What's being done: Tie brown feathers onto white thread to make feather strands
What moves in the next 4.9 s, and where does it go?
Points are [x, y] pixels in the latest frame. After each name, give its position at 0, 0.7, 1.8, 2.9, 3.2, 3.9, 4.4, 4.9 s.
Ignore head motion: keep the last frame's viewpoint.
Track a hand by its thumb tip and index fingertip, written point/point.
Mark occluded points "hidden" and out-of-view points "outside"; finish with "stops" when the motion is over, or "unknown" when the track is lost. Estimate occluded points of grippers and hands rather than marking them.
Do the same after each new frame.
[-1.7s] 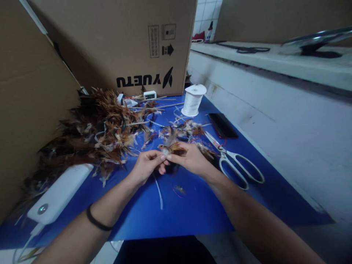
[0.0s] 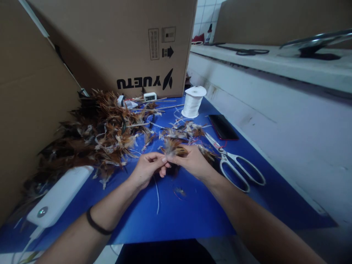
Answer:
brown feather bunch on white thread: [169, 151] [172, 149] [170, 149] [159, 142] [158, 142] [160, 144] [163, 145] [164, 145]
left hand: [167, 158]/[169, 161] [169, 161]/[171, 160] [168, 160]/[168, 165] [159, 150]/[159, 152] [158, 150]/[158, 151] [159, 150]/[159, 152] [161, 151]/[161, 156] [162, 152]/[161, 156]
right hand: [168, 159]/[170, 159] [169, 154]/[171, 157] [167, 158]/[171, 160] [176, 160]/[173, 163] [172, 163]/[170, 162] [171, 152]/[172, 153] [173, 152]/[175, 145] [172, 151]/[173, 148]

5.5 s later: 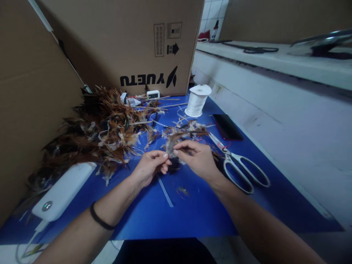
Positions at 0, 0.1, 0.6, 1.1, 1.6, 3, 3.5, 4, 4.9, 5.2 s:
brown feather bunch on white thread: [171, 147] [171, 147] [170, 147] [170, 146] [168, 147] [172, 150] [156, 137] [158, 139] [165, 142] [163, 140]
small brown feather: hidden hidden hidden hidden hidden hidden hidden [167, 158] [171, 151] [170, 157]
left hand: [170, 154]/[169, 159] [171, 155]/[170, 159] [172, 157]/[171, 161] [171, 157]/[171, 160] [169, 155]/[169, 158] [173, 158]/[174, 164] [157, 144]/[158, 146] [160, 146]/[160, 148] [164, 150]/[165, 152] [163, 149]/[164, 150]
right hand: [176, 151]/[174, 149] [175, 151]/[174, 149] [174, 153]/[171, 152] [174, 153]/[172, 151] [171, 156]/[171, 153] [171, 155]/[171, 158] [174, 160]/[168, 161] [167, 163]/[167, 164] [174, 153]/[175, 152] [172, 162]/[172, 161]

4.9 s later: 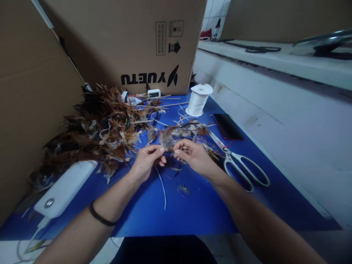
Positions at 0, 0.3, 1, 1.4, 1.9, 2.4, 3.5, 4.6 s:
brown feather bunch on white thread: [166, 141] [164, 139] [169, 142] [169, 142] [169, 143] [171, 146] [171, 148] [172, 149]
left hand: [165, 149]/[166, 151] [164, 147]/[165, 149] [168, 151]/[167, 153] [168, 154]/[169, 154] [168, 152]/[169, 152] [171, 154]/[170, 155] [170, 152]/[170, 157] [169, 155]/[170, 159]
right hand: [175, 152]/[176, 151] [173, 161]/[173, 160] [175, 156]/[179, 160] [180, 148]/[183, 153] [179, 150]/[183, 153] [175, 152]/[178, 156] [177, 148]/[179, 148] [177, 150]/[181, 153]

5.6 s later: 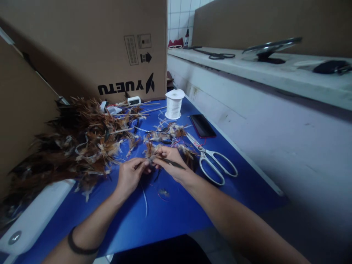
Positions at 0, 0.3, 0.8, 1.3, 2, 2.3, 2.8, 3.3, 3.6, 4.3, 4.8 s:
brown feather bunch on white thread: [150, 155] [151, 153] [154, 139] [159, 139] [158, 144] [159, 144] [158, 146] [158, 147] [158, 147] [134, 134] [134, 134]
left hand: [149, 163]/[151, 166] [150, 160]/[151, 164] [155, 148]/[155, 152] [159, 147]/[160, 154] [158, 154]/[158, 161] [158, 153]/[158, 160] [157, 155]/[159, 161] [157, 155]/[158, 161] [157, 155]/[158, 160] [138, 141]/[139, 141] [138, 141]/[139, 142]
right hand: [149, 157]/[156, 157] [152, 154]/[155, 155] [153, 151]/[154, 151] [158, 145]/[162, 152] [156, 153]/[157, 154] [156, 150]/[158, 154] [155, 152]/[158, 156] [156, 153]/[158, 156] [155, 153]/[159, 156] [159, 151]/[155, 150] [159, 150]/[157, 154]

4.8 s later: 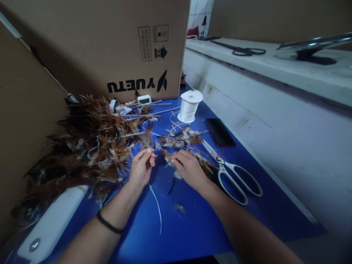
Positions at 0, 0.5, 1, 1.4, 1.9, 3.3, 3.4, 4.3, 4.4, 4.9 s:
brown feather bunch on white thread: [148, 142] [148, 143] [149, 143] [151, 143] [158, 147] [172, 157] stops
brown feather with pale fluff: [168, 158] [176, 154] [176, 155] [177, 156] [178, 156] [181, 155] [181, 155] [180, 159] [180, 159] [182, 156]
left hand: [153, 150]/[154, 150] [154, 150]/[154, 151] [154, 151]/[154, 151] [155, 151]/[156, 152] [159, 153]/[160, 155] [168, 161]/[171, 166] [169, 161]/[172, 167] [168, 164]/[173, 163] stops
right hand: [174, 160]/[171, 163] [186, 152]/[183, 150] [187, 152]/[184, 147] [186, 150]/[187, 144] [186, 151]/[186, 151] [173, 159]/[180, 165] [173, 159]/[179, 165] [173, 161]/[178, 169] stops

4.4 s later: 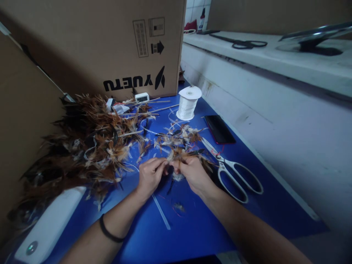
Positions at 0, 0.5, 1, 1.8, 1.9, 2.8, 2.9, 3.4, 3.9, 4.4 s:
brown feather bunch on white thread: [173, 158] [172, 157] [173, 157] [160, 146] [158, 145] [151, 144] stops
brown feather with pale fluff: [177, 158] [179, 155] [179, 154] [174, 155] [174, 156] [159, 161] stops
dark brown feather: hidden hidden hidden [206, 163] [206, 163] [206, 163] [204, 168] [191, 161] hidden hidden
left hand: [167, 163]/[171, 163] [167, 164]/[171, 163] [166, 163]/[171, 163] [159, 154]/[162, 158] [157, 153]/[159, 156] [153, 150]/[156, 153] stops
right hand: [171, 161]/[176, 168] [172, 161]/[177, 168] [173, 160]/[177, 168] [182, 149]/[179, 148] [186, 146]/[184, 149] [196, 143]/[193, 141] [194, 152]/[192, 147] [197, 161]/[192, 164] [188, 145]/[178, 139] [181, 155]/[176, 157]

